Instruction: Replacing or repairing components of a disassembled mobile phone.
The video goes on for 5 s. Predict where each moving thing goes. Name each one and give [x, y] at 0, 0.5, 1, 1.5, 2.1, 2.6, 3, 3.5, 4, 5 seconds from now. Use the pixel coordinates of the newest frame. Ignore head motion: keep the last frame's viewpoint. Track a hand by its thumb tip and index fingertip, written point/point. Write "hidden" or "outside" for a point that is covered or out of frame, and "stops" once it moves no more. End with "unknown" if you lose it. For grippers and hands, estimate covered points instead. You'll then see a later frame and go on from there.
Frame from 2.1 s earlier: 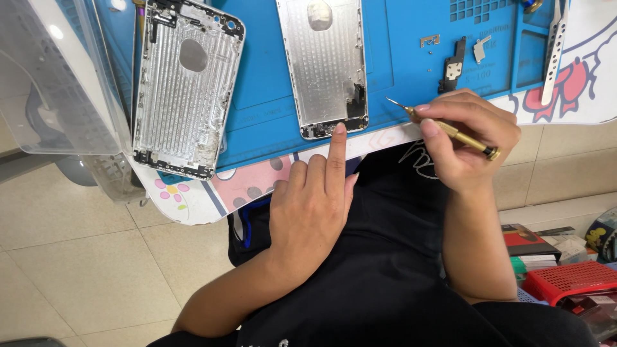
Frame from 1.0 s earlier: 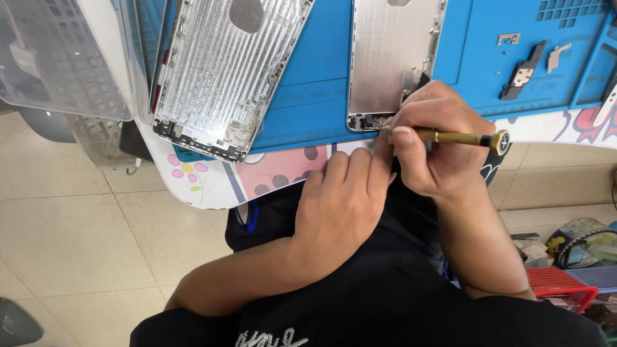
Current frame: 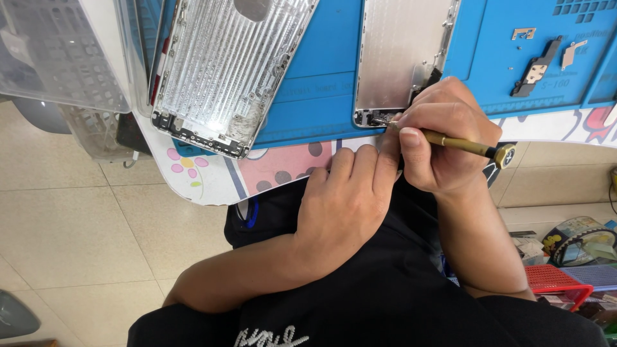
gold precision screwdriver: [451, 143] [449, 141] [442, 130] [435, 137] [407, 137] [386, 138] [387, 139] [387, 142] [388, 144] [615, 120]
left hand: [388, 157]/[383, 132] [390, 157]/[383, 134] [392, 162]/[382, 140] [392, 169]/[387, 131] [380, 169]/[372, 160] [372, 171]/[370, 162] [368, 172]/[365, 159] [376, 176]/[368, 168] [389, 178]/[370, 169] [389, 192]/[406, 159]
right hand: [401, 119]/[411, 118] [400, 116]/[412, 116] [382, 120]/[403, 113] [381, 133]/[441, 114] [397, 161]/[418, 161] [390, 158]/[430, 159] [391, 155]/[427, 165] [376, 156]/[407, 153] [389, 150]/[417, 154] [612, 116]/[616, 111]

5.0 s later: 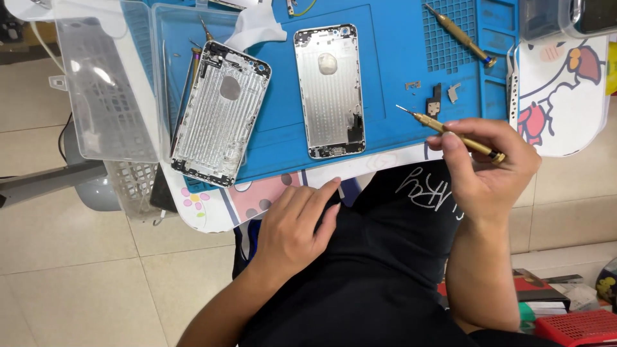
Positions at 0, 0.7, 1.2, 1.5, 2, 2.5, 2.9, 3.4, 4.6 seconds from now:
gold precision screwdriver: [453, 134] [458, 122] [462, 121] [478, 128] [460, 100] [445, 104] [461, 100] [470, 128] [454, 135]
left hand: [336, 206]/[336, 178] [336, 164]/[340, 148] [338, 162]/[336, 148] [335, 164]/[330, 147] [328, 163]/[323, 153] [326, 163]/[323, 155] [324, 162]/[323, 155] [322, 163]/[322, 154] [398, 162]/[398, 125]
right hand: [449, 132]/[453, 129] [451, 122]/[461, 118] [462, 123]/[467, 117] [493, 130]/[478, 126] [442, 110]/[435, 104] [428, 112]/[420, 112] [440, 107]/[435, 107] [497, 138]/[453, 128] [472, 132]/[432, 132]

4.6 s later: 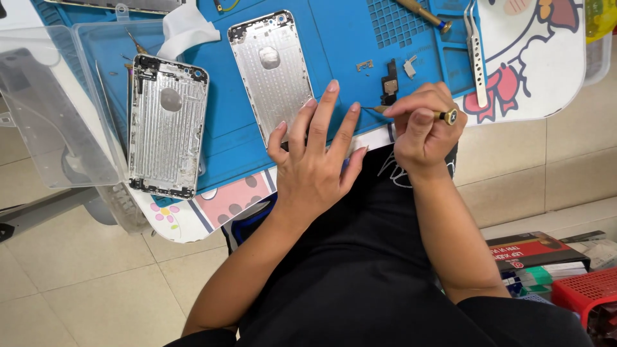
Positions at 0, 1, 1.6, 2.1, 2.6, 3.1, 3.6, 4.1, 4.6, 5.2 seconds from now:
gold precision screwdriver: [410, 113] [420, 112] [423, 109] [358, 144] [348, 146] [352, 144] [355, 142] [355, 142] [352, 143] [351, 146]
tiny screw: hidden [370, 107] [367, 95] [307, 162] [297, 166] [302, 164] [301, 164] [301, 165] [300, 166] [305, 166]
left hand: [362, 146]/[354, 107] [365, 148]/[356, 113] [298, 163]/[271, 144] [300, 167]/[278, 143] [297, 164]/[283, 151] [298, 163]/[285, 156] [301, 164]/[283, 160] [300, 163]/[283, 163] [299, 167]/[283, 164] [296, 170]/[281, 168]
right hand: [422, 110]/[392, 111] [437, 108]/[402, 110] [449, 116]/[423, 96] [358, 146]/[352, 139] [347, 146]/[344, 142] [352, 146]/[348, 139] [355, 151]/[350, 137] stops

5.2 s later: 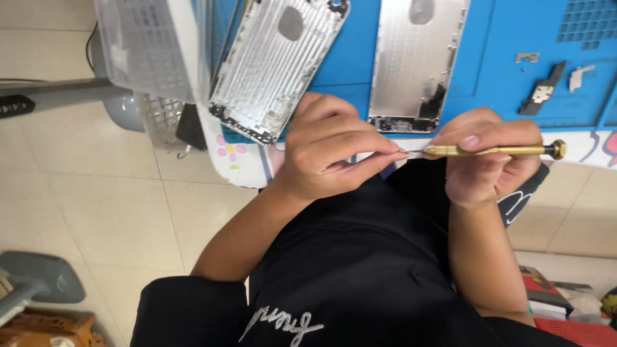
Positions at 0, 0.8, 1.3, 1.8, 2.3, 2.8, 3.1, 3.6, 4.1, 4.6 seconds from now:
gold precision screwdriver: [487, 150] [484, 143] [480, 147] [483, 143] [475, 144] [459, 146] [458, 146] [452, 148] [483, 137] [483, 142]
tiny screw: [403, 151] [398, 146] [399, 149] [398, 145] [400, 131] hidden hidden hidden [401, 132] [396, 138]
left hand: [403, 155]/[391, 147] [403, 151]/[389, 144] [403, 152]/[389, 145] [406, 156]/[394, 138] [402, 139]/[396, 122] [403, 134]/[388, 129] [403, 134]/[387, 129] [402, 133]/[386, 128] [403, 141]/[389, 119] [403, 142]/[394, 130]
right hand: [496, 159]/[479, 137] [495, 151]/[474, 133] [487, 154]/[469, 136] [491, 150]/[473, 133] [467, 156]/[458, 131] [442, 152]/[440, 130] [440, 151]/[440, 130] [431, 151]/[435, 130] [485, 146]/[469, 127] [491, 141]/[468, 132]

